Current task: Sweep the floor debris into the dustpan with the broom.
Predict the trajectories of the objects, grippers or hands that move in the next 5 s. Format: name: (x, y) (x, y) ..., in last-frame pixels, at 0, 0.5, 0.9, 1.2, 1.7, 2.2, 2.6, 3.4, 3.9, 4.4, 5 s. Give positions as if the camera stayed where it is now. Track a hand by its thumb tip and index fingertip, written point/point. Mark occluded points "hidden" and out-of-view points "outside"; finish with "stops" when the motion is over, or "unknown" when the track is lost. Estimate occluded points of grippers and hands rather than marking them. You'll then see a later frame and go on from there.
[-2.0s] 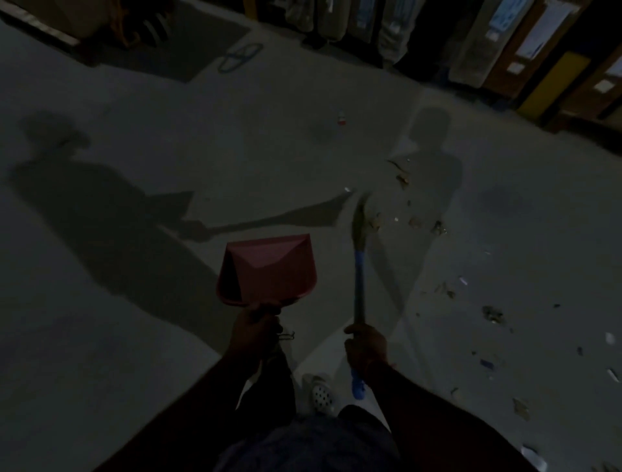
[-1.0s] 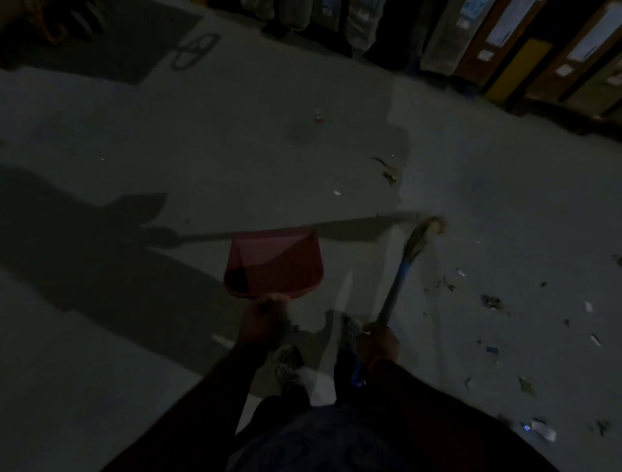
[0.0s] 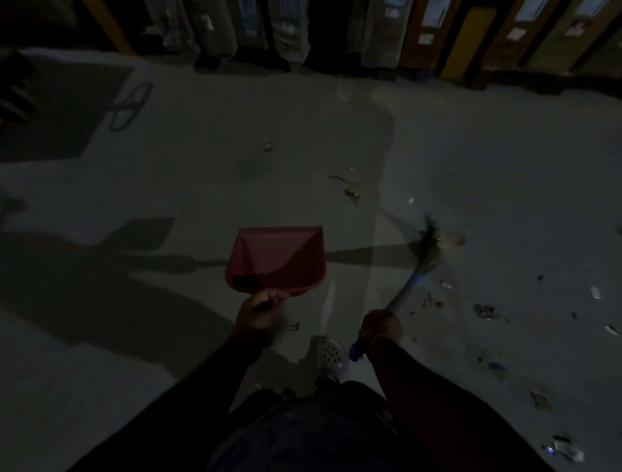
red plastic dustpan: (276, 260) (273, 219) (258, 180) (254, 155) (230, 124) (202, 101) (223, 96) (370, 84) (470, 72) (588, 36) (611, 28)
grass broom with blue handle: (411, 284) (368, 218) (332, 189) (377, 195) (334, 136) (251, 98) (297, 113) (464, 153) (500, 178) outside outside
small white tube with red cap: (266, 144) (266, 144) (266, 144) (266, 144) (266, 144) (278, 119) (296, 80) (541, 280) stops
cardboard and paper scraps: (447, 240) (503, 234) stops
left hand: (282, 309)/(285, 302) (281, 267)/(284, 259) (265, 220)/(268, 217) (258, 193)/(262, 189) (240, 161)/(242, 155) (217, 131)/(220, 125) (235, 126)/(237, 123) (356, 120)/(364, 114) (438, 102)/(450, 98) (537, 65)/(549, 62) (552, 52)/(565, 49)
right hand: (370, 317)/(368, 315) (353, 281)/(347, 273) (324, 227)/(320, 226) (339, 210)/(338, 217) (310, 188)/(308, 183) (260, 128)/(259, 131) (290, 140)/(287, 140) (415, 180)/(414, 180) (465, 187)/(463, 195) (533, 135)/(545, 133) (527, 111)/(539, 107)

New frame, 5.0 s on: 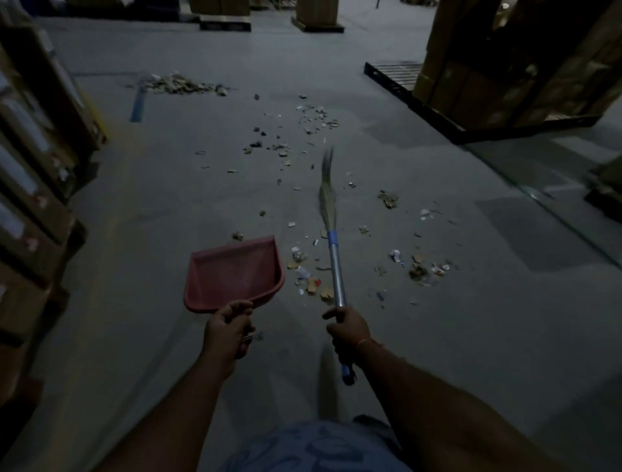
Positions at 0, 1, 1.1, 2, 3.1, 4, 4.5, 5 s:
red plastic dustpan: (234, 275) (272, 262) (276, 255) (322, 232) (247, 264) (264, 218) (307, 213) (354, 207)
grass broom with blue handle: (334, 251) (378, 325) (368, 308) (387, 344) (285, 370) (301, 273) (330, 298) (362, 259)
cardboard and paper scraps: (313, 272) (313, 272) (326, 273) (300, 240) (300, 240) (289, 220) (306, 233) (306, 233)
left hand: (248, 322)/(251, 310) (272, 305)/(278, 296) (277, 296)/(282, 287) (299, 263)/(307, 258) (217, 298)/(226, 293) (239, 243)/(246, 240) (285, 237)/(291, 233) (333, 230)/(340, 227)
right hand: (333, 330)/(324, 320) (363, 349)/(367, 353) (359, 338)/(362, 343) (339, 367)/(336, 369) (227, 411)/(224, 407) (257, 321)/(256, 311) (298, 321)/(298, 330) (346, 298)/(340, 289)

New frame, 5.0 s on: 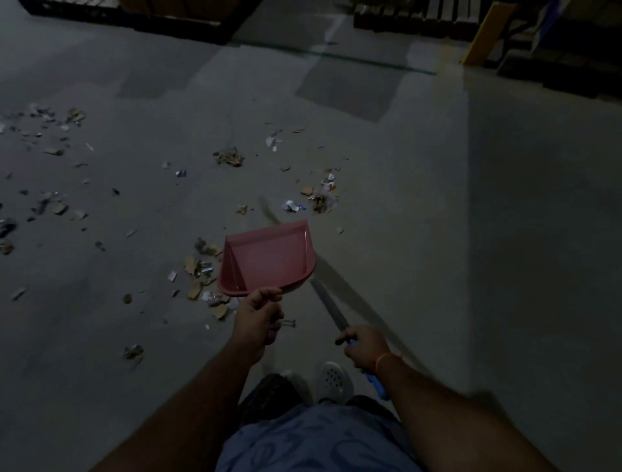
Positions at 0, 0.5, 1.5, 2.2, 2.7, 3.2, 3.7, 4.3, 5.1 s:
red plastic dustpan: (267, 258) (258, 209) (232, 174) (234, 153) (280, 109) (262, 105) (248, 92) (244, 80) (225, 74)
grass broom with blue handle: (321, 290) (363, 253) (342, 190) (270, 182) (352, 128) (309, 145) (286, 114) (331, 120) (280, 75)
cardboard and paper scraps: (204, 277) (204, 277) (204, 277) (191, 255) (174, 270) stops
left hand: (276, 309)/(280, 299) (268, 250)/(272, 242) (246, 209)/(248, 201) (250, 184)/(252, 176) (291, 139)/(293, 132) (274, 132)/(276, 126) (260, 118)/(261, 111) (255, 106)/(256, 98) (240, 96)/(240, 89)
right hand: (353, 348)/(338, 345) (361, 295)/(366, 300) (339, 231)/(338, 236) (309, 204)/(298, 207) (369, 171)/(363, 171) (335, 170)/(334, 175) (321, 143)/(310, 145) (332, 142)/(339, 148) (307, 102)/(301, 103)

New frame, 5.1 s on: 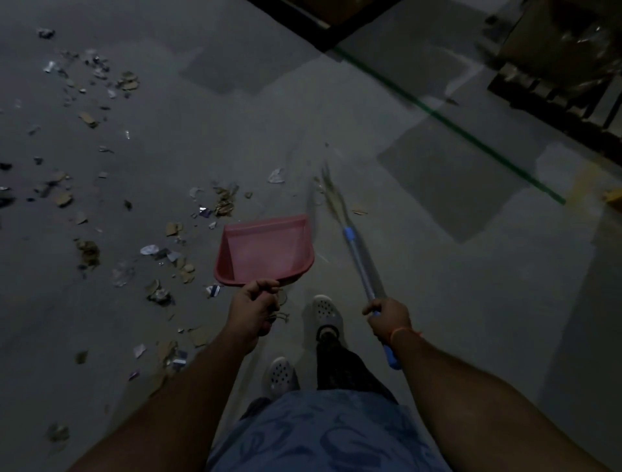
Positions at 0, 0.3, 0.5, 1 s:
red plastic dustpan: (264, 250) (280, 212) (281, 198) (275, 173)
grass broom with blue handle: (354, 246) (383, 236) (351, 219) (312, 197)
left hand: (271, 299)/(277, 290) (289, 258)/(293, 248) (292, 243)/(296, 233) (289, 217)/(293, 203)
right hand: (375, 317)/(365, 316) (386, 278)/(386, 284) (365, 260)/(369, 265) (365, 236)/(350, 240)

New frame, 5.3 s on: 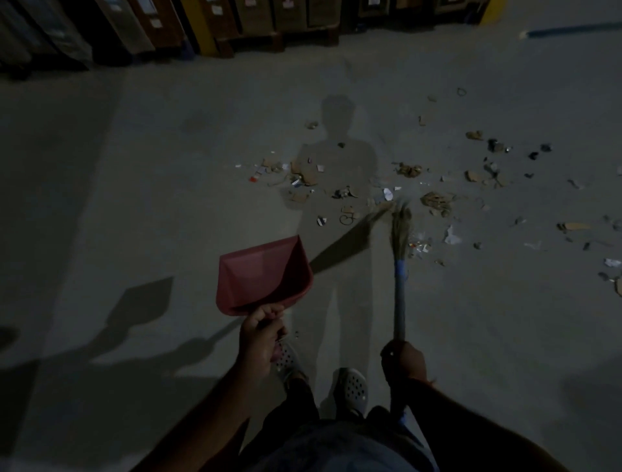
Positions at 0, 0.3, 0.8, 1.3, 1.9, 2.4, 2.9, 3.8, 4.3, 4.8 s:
red plastic dustpan: (264, 276) (239, 256) (244, 226) (270, 182) (238, 165) (223, 159) (178, 157) (188, 136) (195, 147) (205, 152)
grass broom with blue handle: (399, 280) (318, 255) (315, 245) (386, 184) (311, 186) (337, 159) (225, 161) (276, 136) (286, 134) (275, 167)
left hand: (282, 322)/(283, 315) (254, 300)/(256, 293) (255, 266)/(257, 258) (279, 220)/(282, 212) (247, 200)/(249, 195) (234, 191)/(235, 186) (192, 190)/(193, 181) (199, 160)/(202, 157) (205, 178)/(206, 174) (216, 181)/(219, 177)
right hand: (389, 353)/(385, 354) (336, 325)/(329, 330) (322, 293)/(323, 299) (361, 243)/(356, 244) (316, 225)/(311, 229) (317, 210)/(310, 211) (241, 197)/(236, 202) (266, 162)/(262, 164) (276, 177)/(273, 176) (274, 200)/(274, 198)

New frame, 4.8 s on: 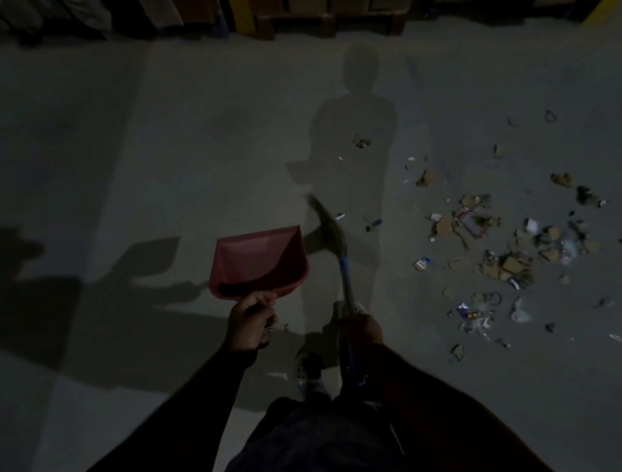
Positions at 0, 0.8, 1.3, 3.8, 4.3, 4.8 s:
red plastic dustpan: (259, 264) (325, 169) (296, 114) (363, 140) (320, 71) (326, 37)
grass broom with blue handle: (345, 272) (436, 176) (341, 149) hidden (412, 112) (362, 78)
cardboard and paper scraps: (501, 255) (501, 255) (501, 255) hidden (516, 223) (516, 223)
left hand: (271, 310)/(275, 303) (332, 212)/(335, 204) (301, 152)/(304, 147) (359, 182)/(365, 173) (321, 109)/(325, 103) (326, 69)/(330, 64)
right hand: (343, 326)/(341, 320) (413, 244)/(403, 239) (349, 188)/(344, 194) unknown

